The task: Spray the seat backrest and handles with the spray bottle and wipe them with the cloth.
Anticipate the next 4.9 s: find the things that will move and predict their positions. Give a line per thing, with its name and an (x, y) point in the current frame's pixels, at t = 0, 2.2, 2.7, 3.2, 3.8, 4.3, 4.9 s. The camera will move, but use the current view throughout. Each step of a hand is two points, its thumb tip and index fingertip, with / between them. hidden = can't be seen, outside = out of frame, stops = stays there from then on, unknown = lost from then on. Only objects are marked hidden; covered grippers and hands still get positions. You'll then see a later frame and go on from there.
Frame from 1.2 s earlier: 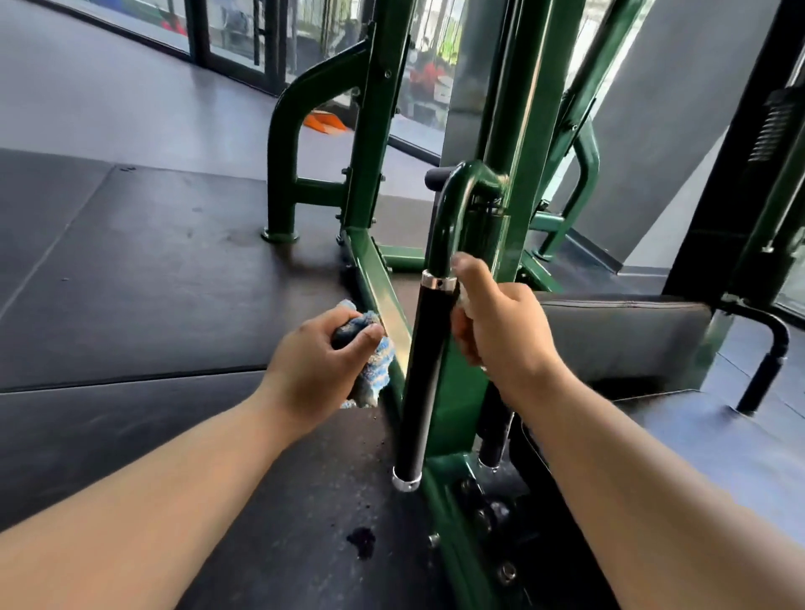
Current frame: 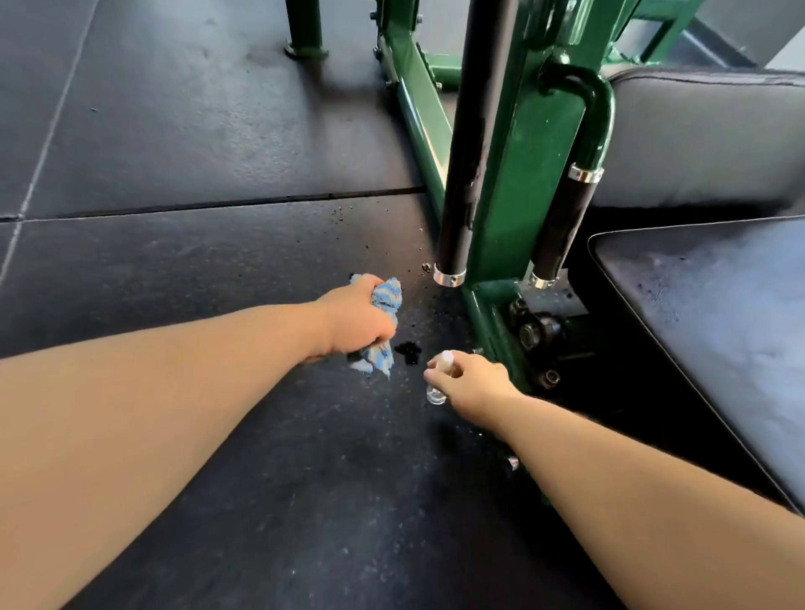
blue and white cloth: (380, 322) hidden outside outside outside outside outside

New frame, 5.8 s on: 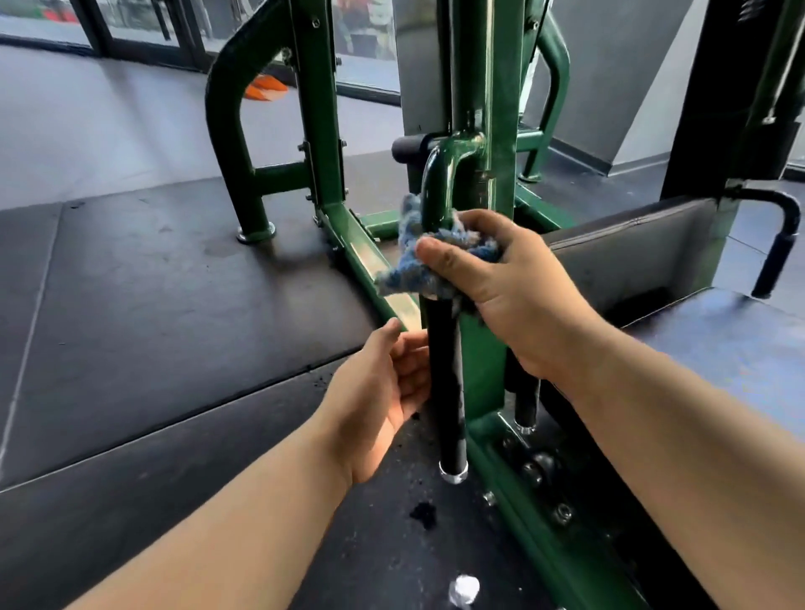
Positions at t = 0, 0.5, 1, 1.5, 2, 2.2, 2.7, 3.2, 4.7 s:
blue and white cloth: (430, 258) (441, 361) (484, 276) (477, 312) (464, 410) (444, 334) (464, 464) (460, 495) (434, 355)
left hand: (400, 323)/(446, 336) (397, 348)/(414, 336) (418, 346)/(422, 337) (431, 380)/(441, 365) (436, 389)/(445, 392) (425, 386)/(438, 394) (430, 398)/(444, 410) (437, 420)/(453, 429) (393, 381)/(439, 389)
right hand: (410, 241)/(427, 236) (424, 373)/(430, 343) (481, 297)/(475, 262) (476, 344)/(450, 300) (471, 424)/(430, 385) (463, 350)/(445, 289) (466, 463)/(447, 453) (476, 482)/(464, 469) (449, 361)/(446, 335)

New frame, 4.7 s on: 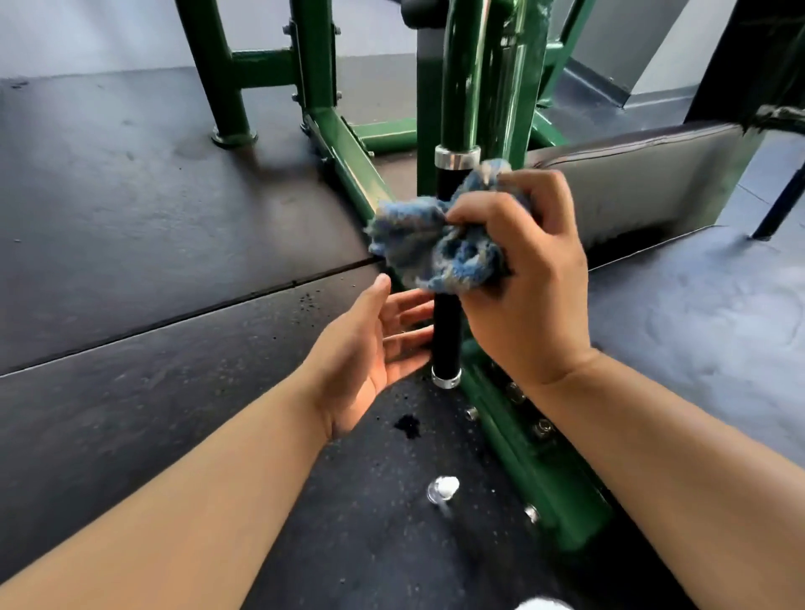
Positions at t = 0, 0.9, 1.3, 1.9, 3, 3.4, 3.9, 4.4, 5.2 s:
blue and white cloth: (443, 239) (451, 440) (382, 281) (455, 237) (428, 186) (439, 311) (434, 303) (464, 250) (489, 209)
left hand: (390, 276)/(440, 290) (461, 436)/(447, 406) (384, 281)/(378, 254) (394, 154)/(430, 173) (361, 140)/(392, 157) (455, 296)/(419, 251) (433, 333)/(460, 296) (481, 297)/(494, 285) (445, 97)/(507, 170)
right hand: (460, 245)/(458, 218) (462, 448)/(442, 422) (477, 329)/(464, 325) (492, 301)/(445, 331) (465, 320)/(445, 362) (461, 322)/(437, 357) (471, 318)/(444, 364) (465, 313)/(439, 357) (471, 297)/(435, 343)

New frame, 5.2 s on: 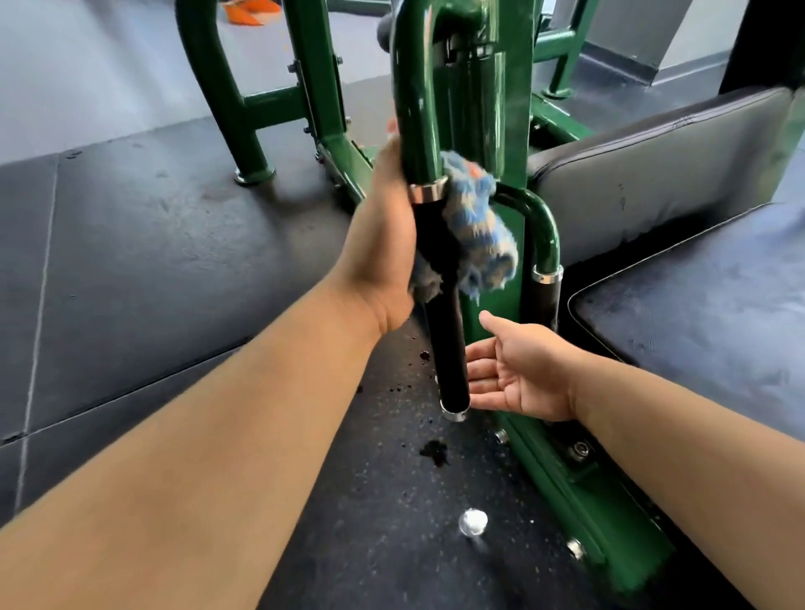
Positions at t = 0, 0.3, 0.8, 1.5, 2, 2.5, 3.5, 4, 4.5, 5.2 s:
blue and white cloth: (472, 233) (473, 343) (478, 399) (452, 408) (519, 185) (500, 231) (494, 221) (528, 226) (499, 239) (552, 298)
left hand: (409, 122)/(484, 190) (477, 287)/(483, 326) (461, 344)/(478, 381) (436, 411)/(460, 401) (433, 259)/(461, 293) (452, 178)/(466, 252) (436, 191)/(465, 256) (430, 190)/(464, 254) (423, 192)/(461, 258) (430, 263)/(492, 321)
right hand: (478, 318)/(444, 370) (471, 342)/(447, 393) (486, 345)/(460, 390) (472, 410)/(461, 400) (526, 189)/(528, 223) (490, 188)/(494, 195) (481, 192)/(480, 217) (519, 232)/(536, 225) (472, 205)/(493, 199) (551, 305)/(553, 284)

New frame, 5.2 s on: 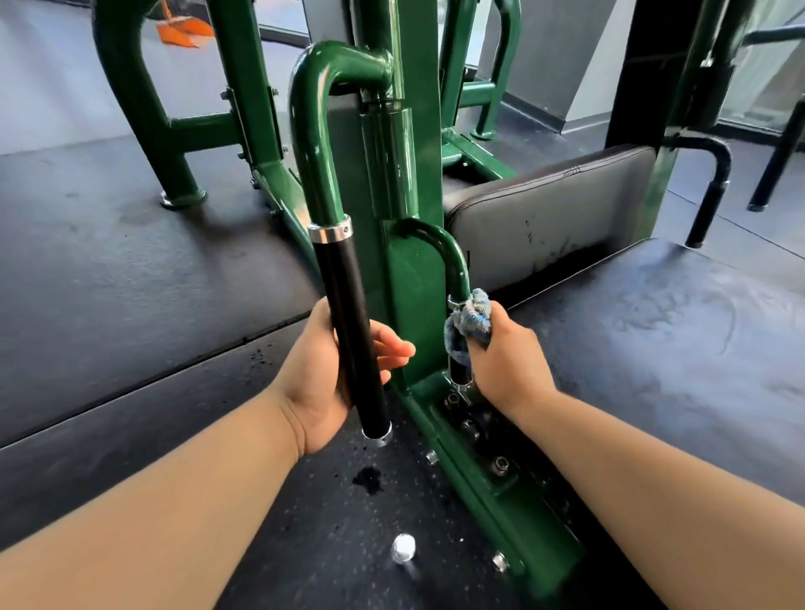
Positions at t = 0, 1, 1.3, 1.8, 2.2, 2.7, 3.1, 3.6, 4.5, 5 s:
blue and white cloth: (468, 325) (465, 381) (455, 384) (499, 387) (476, 358) (461, 308) (446, 310) (436, 304) (443, 343) (472, 385)
left hand: (348, 296)/(403, 350) (361, 345)/(379, 381) (362, 357)/(385, 382) (436, 413)/(444, 420) (451, 370)/(462, 362) (434, 303)/(447, 290) (428, 301)/(439, 282) (436, 310)/(435, 285) (436, 356)/(424, 316) (474, 401)/(473, 371)
right hand: (467, 331)/(469, 312) (475, 380)/(459, 375) (471, 374)/(460, 353) (499, 366)/(482, 365) (493, 357)/(475, 362) (474, 340)/(467, 339) (492, 342)/(475, 354) (501, 342)/(477, 356) (489, 348)/(463, 374) (469, 365)/(444, 360)

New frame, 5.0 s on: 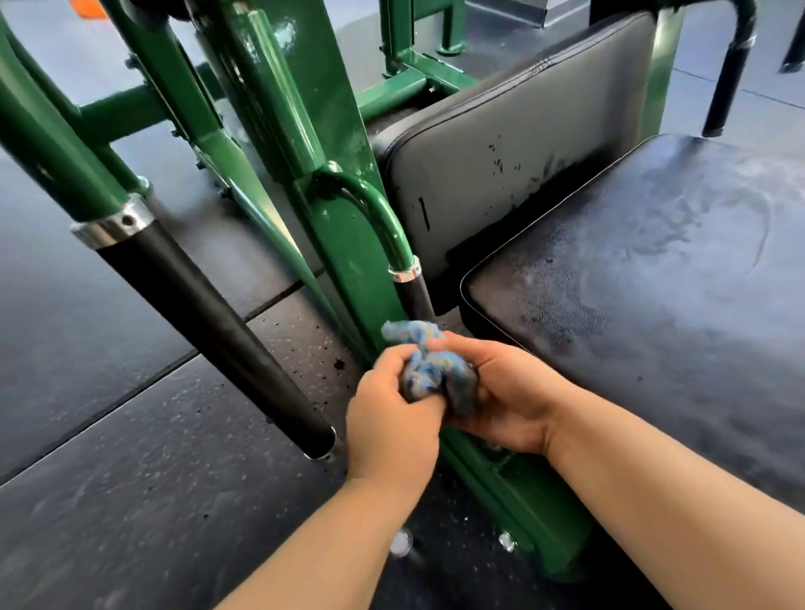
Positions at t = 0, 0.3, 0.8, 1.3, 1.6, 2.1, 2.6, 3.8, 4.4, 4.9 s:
blue and white cloth: (434, 367) (488, 312) (432, 286) (465, 343) (494, 260) (393, 306) (398, 290) (375, 302) (426, 364) (400, 350)
left hand: (439, 386)/(435, 350) (407, 384)/(389, 333) (413, 367)/(412, 338) (440, 344)/(442, 323) (388, 330)/(404, 306) (386, 340)/(392, 312) (381, 347)/(374, 305) (380, 301)/(364, 286) (425, 379)/(437, 354) (414, 371)/(405, 341)
right hand: (424, 347)/(399, 342) (489, 298)/(482, 268) (453, 295)/(423, 259) (474, 363)/(451, 331) (477, 286)/(475, 245) (416, 299)/(405, 305) (414, 301)/(408, 304) (466, 327)/(444, 324) (451, 347)/(442, 359) (485, 357)/(466, 345)

